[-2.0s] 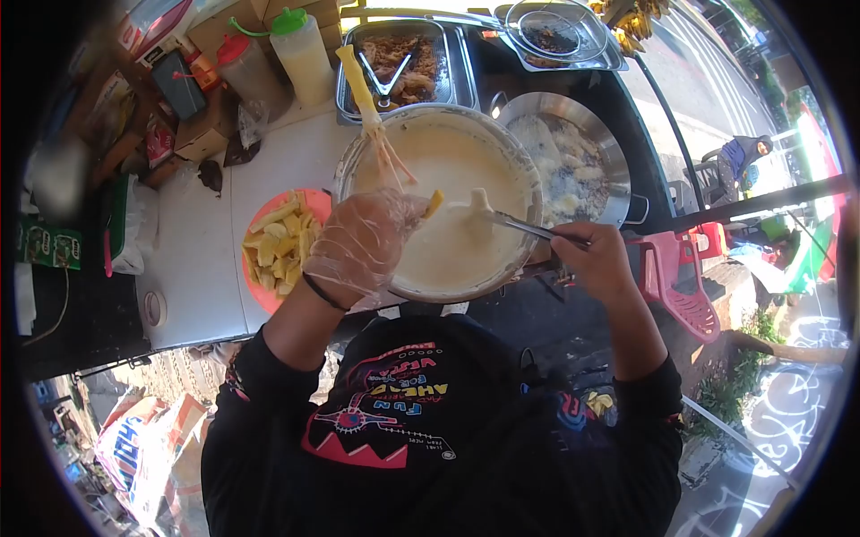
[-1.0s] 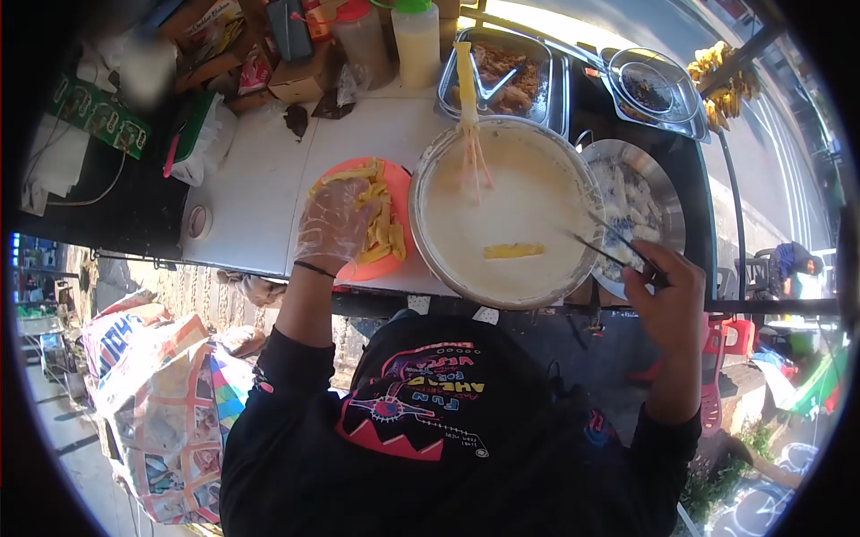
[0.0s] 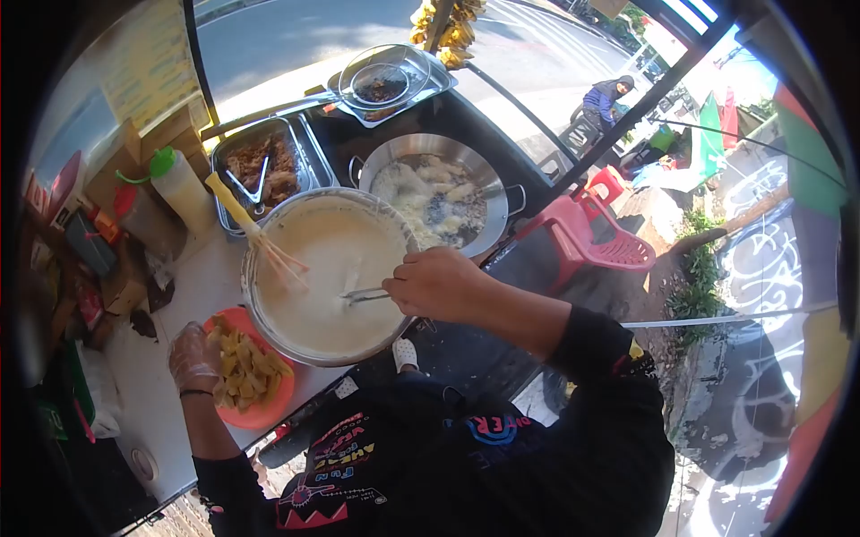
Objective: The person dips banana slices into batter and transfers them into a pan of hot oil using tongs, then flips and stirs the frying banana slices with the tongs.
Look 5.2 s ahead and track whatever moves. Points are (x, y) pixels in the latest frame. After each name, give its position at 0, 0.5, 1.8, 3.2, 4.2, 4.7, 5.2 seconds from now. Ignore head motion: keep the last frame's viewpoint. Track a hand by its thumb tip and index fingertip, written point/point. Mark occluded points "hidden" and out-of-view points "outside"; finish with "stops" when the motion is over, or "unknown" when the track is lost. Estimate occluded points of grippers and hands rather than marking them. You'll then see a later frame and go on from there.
metal tongs with black grips: (371, 294) (443, 204) (375, 310) (491, 190) (424, 266) (500, 208) (473, 199)
banana slice: (347, 298) (385, 210) hidden hidden hidden hidden hidden
banana slice: hidden (311, 292) (347, 302) hidden hidden hidden hidden
banana slice: hidden hidden hidden (260, 292) (391, 259) (483, 197) hidden
left hand: (215, 337)/(204, 337) (303, 295)/(298, 282) (200, 367)/(194, 351) (251, 302)/(248, 292) (250, 353)/(240, 345) (239, 360)/(228, 357) (330, 297)/(333, 287)
right hand: (413, 297)/(402, 285) (470, 207)/(461, 210) (408, 310)/(399, 295) (517, 204)/(517, 199) (452, 261)/(446, 265) (518, 215)/(519, 218) (495, 207)/(492, 194)

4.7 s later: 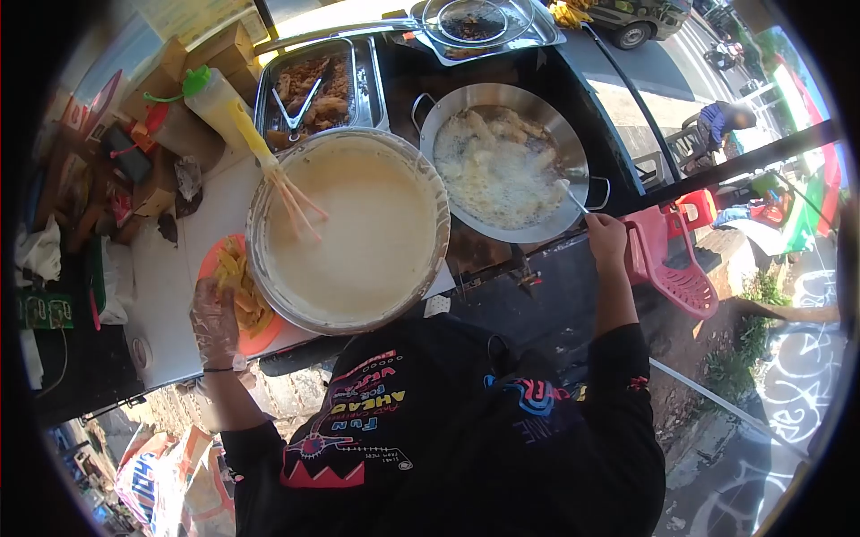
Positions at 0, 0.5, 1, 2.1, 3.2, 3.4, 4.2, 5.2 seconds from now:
metal tongs with black grips: (575, 199) (533, 188) (377, 267) (575, 180) (370, 278) (391, 267) (556, 130) (426, 248)
banana slice: hidden (355, 235) (355, 249) (552, 169) hidden hidden hidden hidden
banana slice: hidden hidden hidden hidden (348, 265) (348, 262) (535, 122) hidden
left hand: (236, 289)/(227, 283) (318, 264)/(320, 255) (203, 299)/(197, 286) (270, 272)/(251, 271) (210, 276)/(207, 260) (234, 297)/(235, 281) (289, 304)/(280, 279) (325, 261)/(335, 243)
right hand: (592, 214)/(592, 216) (556, 208)/(559, 189) (411, 282)/(408, 262) (592, 193)/(588, 196) (415, 300)/(396, 276) (423, 274)/(414, 258) (574, 141)/(571, 145) (489, 265)/(482, 230)

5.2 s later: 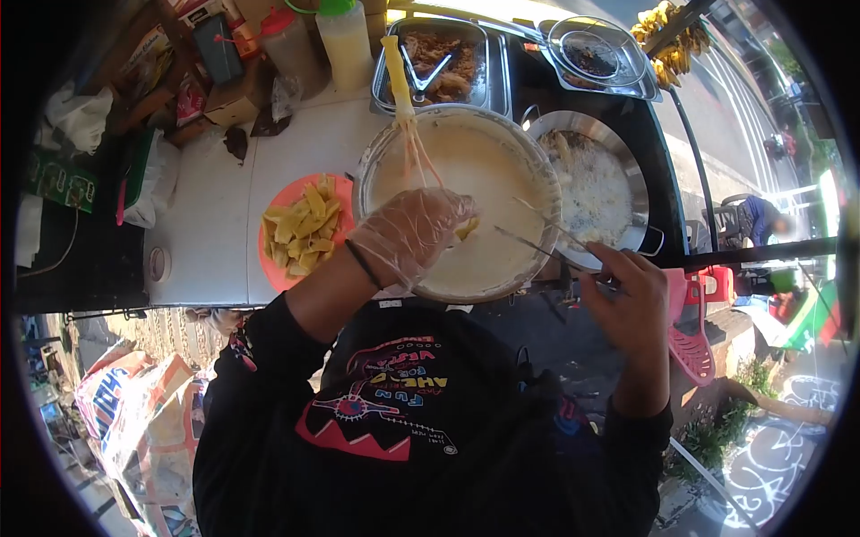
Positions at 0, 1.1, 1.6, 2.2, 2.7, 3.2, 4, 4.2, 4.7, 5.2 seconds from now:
metal tongs with black grips: (556, 242) (563, 235) (605, 143) (571, 217) (521, 251) (605, 162) (512, 228) (506, 227) (612, 177) (571, 178)
banana slice: (466, 227) (520, 212) (586, 134) hidden hidden hidden hidden hidden hidden hidden
banana slice: hidden hidden hidden (488, 228) (459, 234) (573, 137) hidden hidden hidden hidden
banana slice: hidden hidden hidden hidden hidden hidden (485, 206) (479, 212) (575, 148) hidden
left hand: (455, 223)/(469, 210) (359, 296)/(354, 260) (341, 260)/(330, 247) (408, 239)/(404, 225) (310, 211)/(298, 201) (316, 205)/(306, 193) (300, 203)/(293, 197) (290, 215)/(282, 201) (325, 213)/(320, 210) (451, 209)/(450, 197)
right hand: (606, 270)/(610, 241) (593, 245)/(586, 240) (621, 156)/(619, 158) (608, 233)/(605, 205) (545, 258)/(543, 243) (626, 175)/(618, 175) (557, 249)/(552, 228) (539, 242)/(535, 223) (631, 193)/(622, 192) (582, 183)/(588, 183)

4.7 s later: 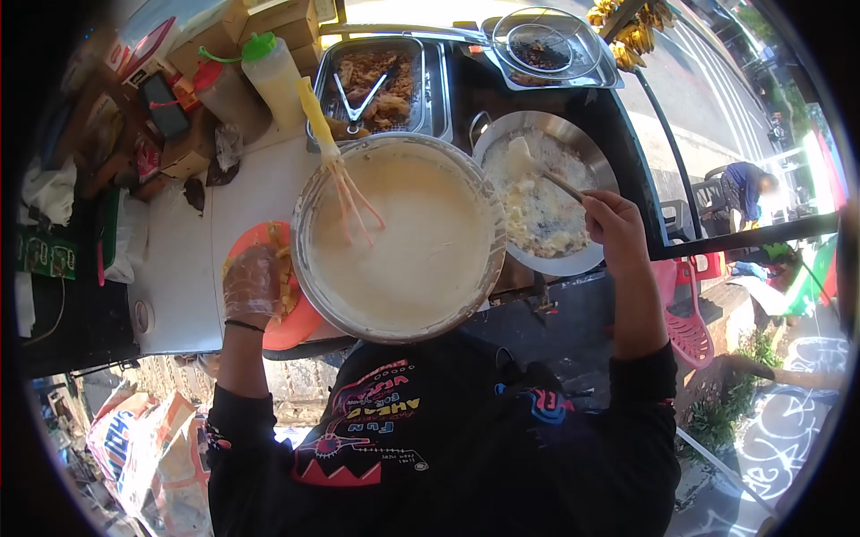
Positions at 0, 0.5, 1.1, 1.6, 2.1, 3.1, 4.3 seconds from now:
metal tongs with black grips: (563, 185) (526, 186) (435, 288) (577, 235) (528, 237) (457, 313) (536, 192)
banana slice: hidden (384, 246) (411, 278) (546, 201) (520, 226) hidden hidden
banana slice: hidden hidden hidden hidden hidden (428, 299) (505, 186)
left hand: (277, 261)/(272, 257) (373, 258)/(372, 245) (238, 278)/(230, 263) (269, 276)/(257, 262) (237, 279)/(233, 272) (300, 313)/(294, 291) (241, 370)/(226, 357)
right hand: (586, 200)/(577, 200) (538, 190)/(545, 189) (469, 306)/(470, 297) (597, 253)/(590, 249) (543, 247)/(547, 249) (508, 319)/(498, 304) (563, 198)/(559, 196)

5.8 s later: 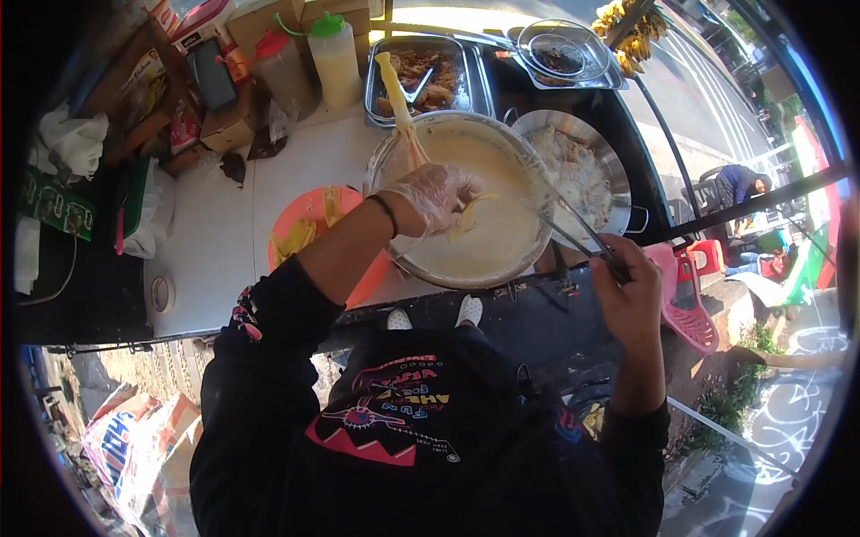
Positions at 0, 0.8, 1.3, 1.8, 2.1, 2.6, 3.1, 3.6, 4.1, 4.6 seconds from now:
metal tongs with black grips: (578, 230) (524, 217) (558, 195) (629, 178) (618, 182) (621, 238) (451, 282) (345, 277) stops
banana slice: (466, 215) (482, 215) (516, 175) (615, 164) hidden hidden hidden hidden hidden hidden
left hand: (464, 212)/(481, 192) (291, 250)/(288, 239) (234, 331)/(240, 335) (384, 427)/(385, 430) (353, 405)/(349, 408) (362, 389)/(361, 392) (304, 384)/(303, 387) (311, 442)/(310, 440) (345, 414)/(338, 414) (406, 428)/(402, 431)
right hand: (603, 260)/(609, 240) (552, 224)/(545, 214) (591, 200)/(583, 198) (649, 186)/(646, 186) (629, 184)/(632, 184) (632, 253)/(640, 248) (499, 333)/(508, 308) (430, 373)/(434, 354) (553, 314)/(559, 295) (556, 316)/(557, 295)

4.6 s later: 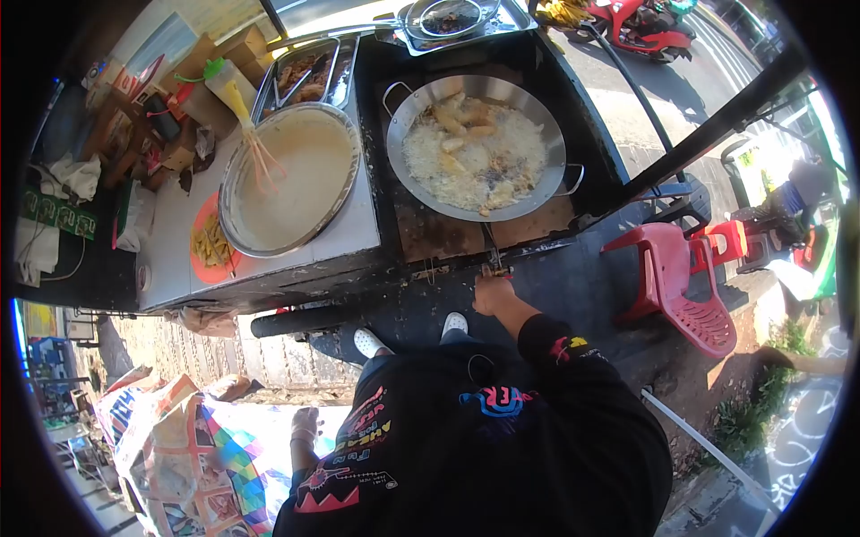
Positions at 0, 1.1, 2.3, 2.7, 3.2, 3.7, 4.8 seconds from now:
long steel tongs: (441, 270) hidden (486, 149) (482, 123) (474, 128) (513, 121) (518, 169)
golden fried banana piece: hidden hidden hidden (456, 105) (451, 111) (468, 86) hidden
left hand: (319, 404)/(321, 408) (297, 416)/(298, 417) (309, 365)/(313, 369) (352, 387)/(352, 389) (352, 389)/(357, 394) (334, 374)/(335, 376) (489, 271)/(483, 268)
right hand: (479, 303)/(486, 279) (427, 273)/(438, 247) (515, 160)/(528, 170) (508, 135)/(522, 138) (498, 129)/(510, 130) (545, 140)/(552, 144) (555, 174)/(563, 186)

